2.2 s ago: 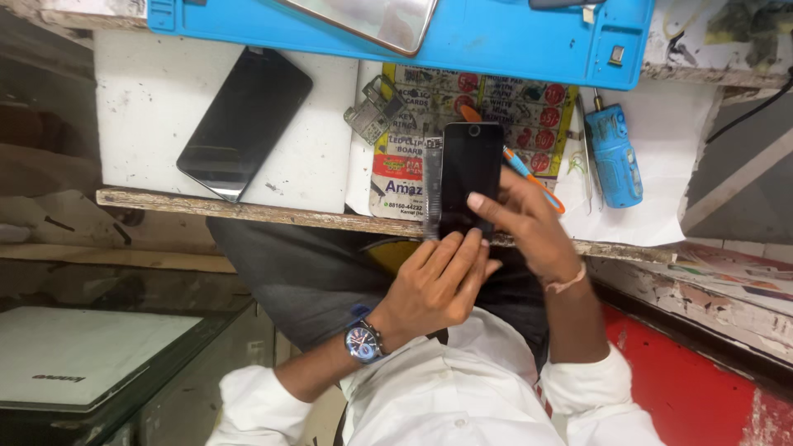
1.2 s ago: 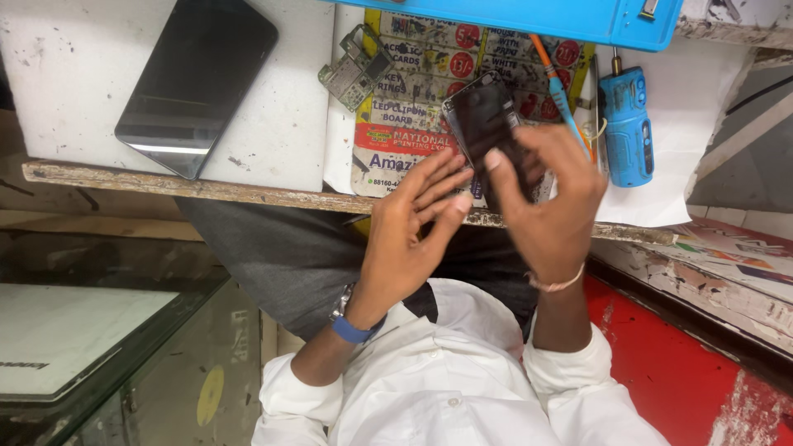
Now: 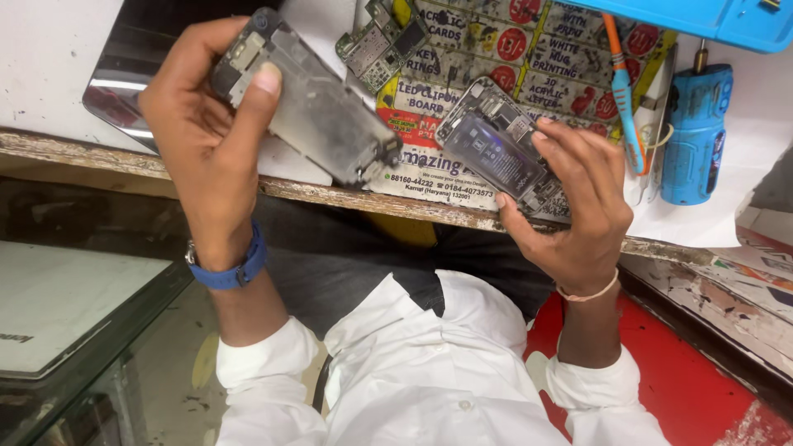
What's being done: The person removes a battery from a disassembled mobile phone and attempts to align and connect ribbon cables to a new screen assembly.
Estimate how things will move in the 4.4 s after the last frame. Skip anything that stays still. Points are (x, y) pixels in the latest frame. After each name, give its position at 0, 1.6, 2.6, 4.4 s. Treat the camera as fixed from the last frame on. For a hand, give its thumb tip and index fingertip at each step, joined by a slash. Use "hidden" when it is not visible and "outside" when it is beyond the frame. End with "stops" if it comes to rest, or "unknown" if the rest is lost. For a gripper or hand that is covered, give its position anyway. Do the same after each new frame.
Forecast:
phone screen assembly with metal backplate: (306, 99) (323, 76) stops
open phone body with circuit board: (511, 151) (497, 149) (486, 148) (498, 160)
black phone battery: (491, 152) (482, 153) (646, 143) hidden
left hand: (272, 71)/(259, 38) (282, 68)/(247, 40) (400, 150)/(396, 125) unknown
right hand: (506, 192)/(537, 138) (481, 185)/(526, 170) (636, 159)/(679, 143) (518, 200)/(565, 150)

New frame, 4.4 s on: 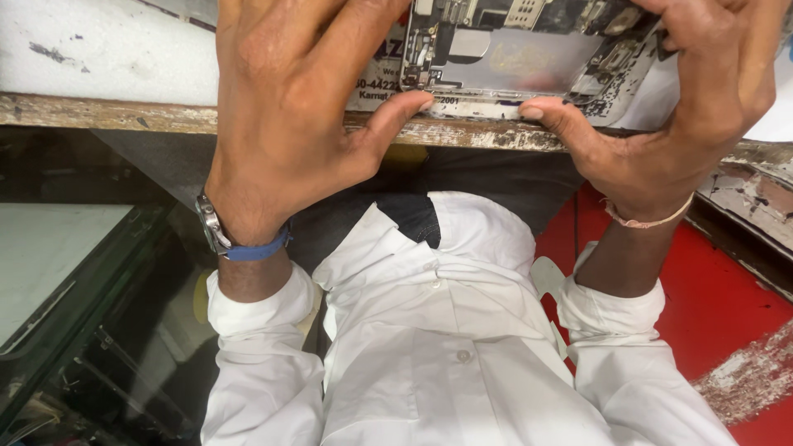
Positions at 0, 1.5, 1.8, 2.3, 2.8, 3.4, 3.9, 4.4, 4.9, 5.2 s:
open phone body with circuit board: (527, 43) (519, 49) (525, 54) (555, 49) (562, 28) (567, 19) (567, 18) (562, 17) (558, 15) (558, 11)
right hand: (550, 107)/(639, 16) (542, 109)/(639, 4) (531, 104)/outside (543, 101)/outside (554, 82)/outside (555, 81)/outside (562, 77)/outside (562, 74)/outside stops

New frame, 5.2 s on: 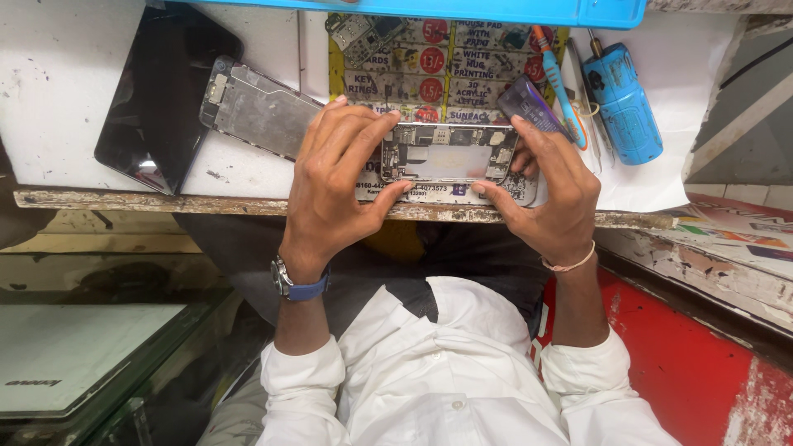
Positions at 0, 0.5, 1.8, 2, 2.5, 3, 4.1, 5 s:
left hand: (409, 187)/(397, 113) (409, 187)/(398, 116) (412, 192)/(402, 125) (412, 193)/(402, 125) (412, 193)/(407, 124) (413, 192)/(405, 123) (418, 199)/(404, 130) (412, 196)/(407, 136)
right hand: (473, 184)/(515, 117) (502, 156)/(518, 118) (486, 129)/(497, 134) (485, 132)/(498, 121) (483, 139)/(489, 120) (499, 139)/(492, 113) (502, 119)/(497, 113) (494, 138)/(499, 130)

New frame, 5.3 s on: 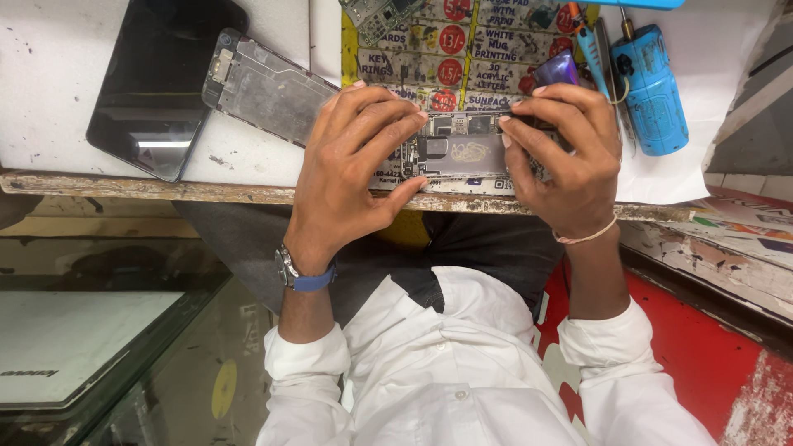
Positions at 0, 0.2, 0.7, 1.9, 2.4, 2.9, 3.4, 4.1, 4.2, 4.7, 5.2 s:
left hand: (424, 185)/(422, 119) (424, 185)/(423, 122) (423, 184)/(422, 123) (421, 183)/(421, 126) (422, 186)/(419, 128) (413, 184)/(415, 126) (416, 186)/(411, 124) (424, 192)/(412, 132) (423, 193)/(411, 133) (389, 154)/(371, 117) (326, 125)/(319, 104)
right hand: (507, 132)/(505, 122) (506, 134)/(505, 122) (507, 141)/(500, 129) (509, 150)/(502, 121) (512, 153)/(500, 125) (505, 162)/(521, 125) (488, 186)/(522, 122) (490, 174)/(535, 122) (492, 175)/(535, 129) (501, 177)/(534, 158) (517, 164)/(534, 159)

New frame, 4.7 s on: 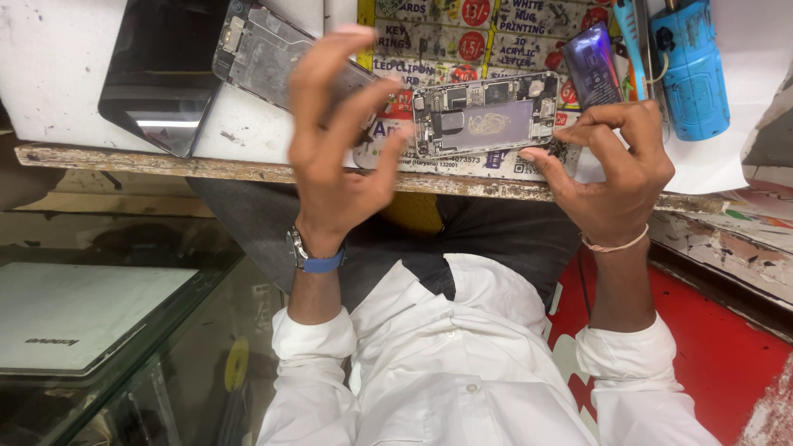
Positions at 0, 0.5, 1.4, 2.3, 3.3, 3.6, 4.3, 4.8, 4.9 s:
black phone battery: (593, 69) (593, 69) (663, 85) (679, 133) (613, 112) (609, 113) (617, 104) (627, 96) (627, 96)
left hand: (407, 125)/(390, 83) (341, 91)/(334, 67) (367, 97)/(359, 80) (399, 104)/(409, 72) (394, 103)/(404, 71) (394, 102)/(406, 74) (397, 109)/(407, 74) stops
right hand: (526, 155)/(563, 135) (544, 142)/(563, 137) (687, 98)/(687, 76) (689, 116)/(702, 111) (665, 105)/(669, 85) (657, 108)/(671, 86) (664, 101)/(683, 95) (684, 101)/(694, 99) (684, 101)/(695, 97)

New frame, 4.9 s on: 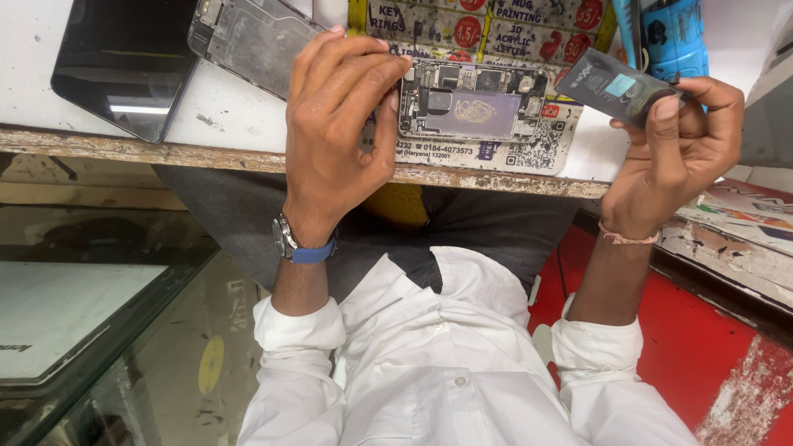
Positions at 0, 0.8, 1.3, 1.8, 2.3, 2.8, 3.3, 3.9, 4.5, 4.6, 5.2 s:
black phone battery: (617, 89) (600, 124) (611, 133) (613, 127) (615, 106) (587, 104) (499, 121) (477, 120) stops
left hand: (388, 96)/(403, 63) (388, 93)/(400, 62) (388, 100)/(403, 64) (419, 145)/(418, 73) (425, 150)/(416, 78) (424, 152)/(418, 82) (426, 154)/(421, 84) (427, 154)/(422, 85) (425, 159)/(422, 113) (425, 159)/(421, 118) (425, 157)/(424, 124)
right hand: (670, 96)/(680, 93) (632, 113)/(657, 101) (647, 99)/(658, 90) (654, 107)/(690, 79) (651, 110)/(675, 85) (633, 102)/(646, 102) (550, 116)/(568, 84) (528, 127)/(541, 108) (517, 135)/(537, 98) (513, 135)/(537, 98) (508, 136)/(529, 104)

